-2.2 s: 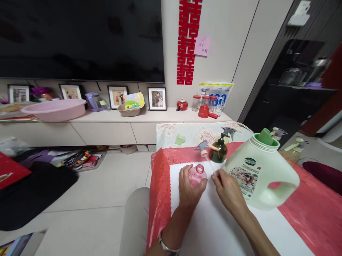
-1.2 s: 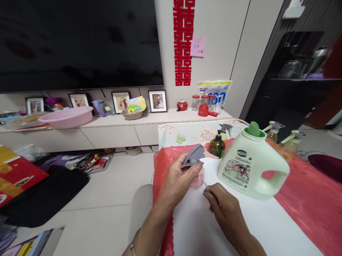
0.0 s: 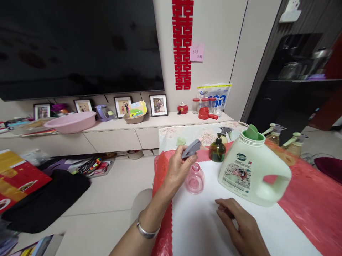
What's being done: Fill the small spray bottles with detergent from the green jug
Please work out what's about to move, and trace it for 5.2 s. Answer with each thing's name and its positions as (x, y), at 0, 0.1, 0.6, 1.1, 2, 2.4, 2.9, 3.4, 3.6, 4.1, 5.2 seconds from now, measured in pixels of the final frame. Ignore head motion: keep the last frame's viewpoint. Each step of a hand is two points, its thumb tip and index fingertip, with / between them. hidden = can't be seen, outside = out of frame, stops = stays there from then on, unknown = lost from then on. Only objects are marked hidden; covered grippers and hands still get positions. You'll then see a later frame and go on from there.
grey spray head with pink trigger: (191, 149) (194, 156) (195, 157) (195, 159) (196, 163) (195, 164) (196, 165) (197, 165) (195, 165) (192, 164) (194, 162)
left hand: (195, 156)/(193, 153) (197, 162)/(195, 159) (198, 162)/(197, 162) (197, 163)/(199, 161) (194, 166)/(192, 163) (197, 168)/(196, 165) (198, 168)/(194, 161) (194, 168)/(195, 161) (196, 168)/(196, 159) (196, 168)/(194, 165) (194, 168)/(194, 165)
right hand: (220, 212)/(216, 203) (219, 202)/(215, 195) (199, 169)/(195, 164) (197, 170)/(195, 165) (197, 169)/(192, 165) (195, 170)/(193, 166) (199, 170)/(194, 164) (196, 170)/(194, 165) stops

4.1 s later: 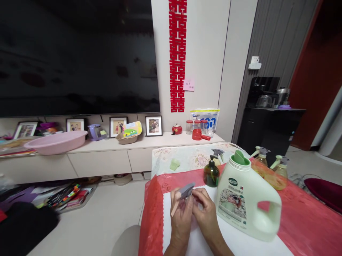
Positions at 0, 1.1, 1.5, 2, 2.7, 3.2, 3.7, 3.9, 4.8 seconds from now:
left hand: (190, 196)/(189, 192) (188, 196)/(189, 192) (191, 195)/(188, 192) (192, 196)/(186, 192) (185, 195)/(187, 194) (184, 197)/(186, 191) (182, 198)/(186, 192) (188, 199)/(187, 192) (189, 198)/(189, 190)
right hand: (190, 200)/(188, 194) (189, 198)/(190, 193) (191, 199)/(189, 195) (191, 198)/(191, 194) (191, 196)/(187, 193) (187, 194)/(190, 193) (186, 195)/(193, 193) (185, 193)/(195, 194) (190, 198)/(191, 195)

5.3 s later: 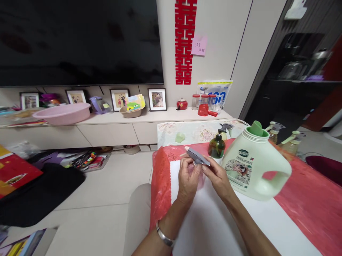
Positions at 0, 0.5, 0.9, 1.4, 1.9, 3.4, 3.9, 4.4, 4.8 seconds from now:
pink translucent bottle: (199, 180) (198, 179) (198, 180) (198, 179) (197, 178) (193, 175) stops
left hand: (199, 164)/(197, 160) (194, 162)/(194, 161) (192, 162)/(191, 160) (191, 166)/(193, 162) (195, 170)/(194, 160) stops
right hand: (202, 166)/(198, 157) (197, 164)/(197, 160) (194, 164)/(195, 162) (194, 164)/(196, 164) (193, 164)/(198, 164) (195, 164)/(194, 161) (194, 163)/(196, 162) (195, 164)/(195, 161) (191, 163)/(198, 163)

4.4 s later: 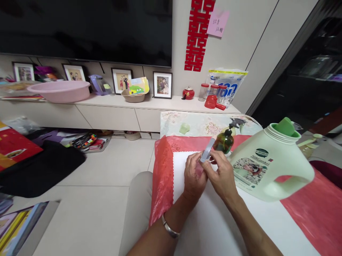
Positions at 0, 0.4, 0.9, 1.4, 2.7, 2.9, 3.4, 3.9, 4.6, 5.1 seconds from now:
pink translucent bottle: (199, 169) (198, 170) (198, 169) (198, 169) (198, 169) (198, 169) (198, 168) (199, 167) (242, 187) outside
grey spray head with pink trigger: (207, 151) (207, 151) (207, 150) (210, 153) (202, 152) (203, 152) (203, 151) (206, 150) (278, 159) outside
left hand: (204, 164)/(204, 155) (205, 163)/(202, 158) (203, 164)/(202, 156) (205, 165)/(200, 153) (207, 166)/(196, 152) stops
right hand: (204, 159)/(204, 155) (200, 158)/(206, 158) (200, 158)/(202, 157) (201, 161)/(203, 153) (200, 159)/(202, 154) (200, 160)/(203, 153) (199, 161)/(202, 153) (202, 159)/(205, 155) (270, 175)/(267, 169) outside

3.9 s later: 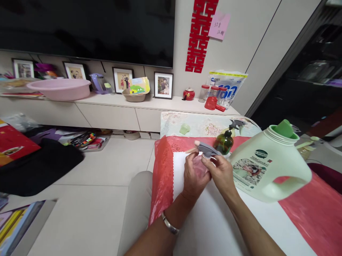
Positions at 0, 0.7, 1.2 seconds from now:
pink translucent bottle: (200, 167) (243, 188) outside
grey spray head with pink trigger: (207, 150) (278, 160) outside
right hand: (203, 159)/(205, 156) (271, 175)/(268, 170) outside

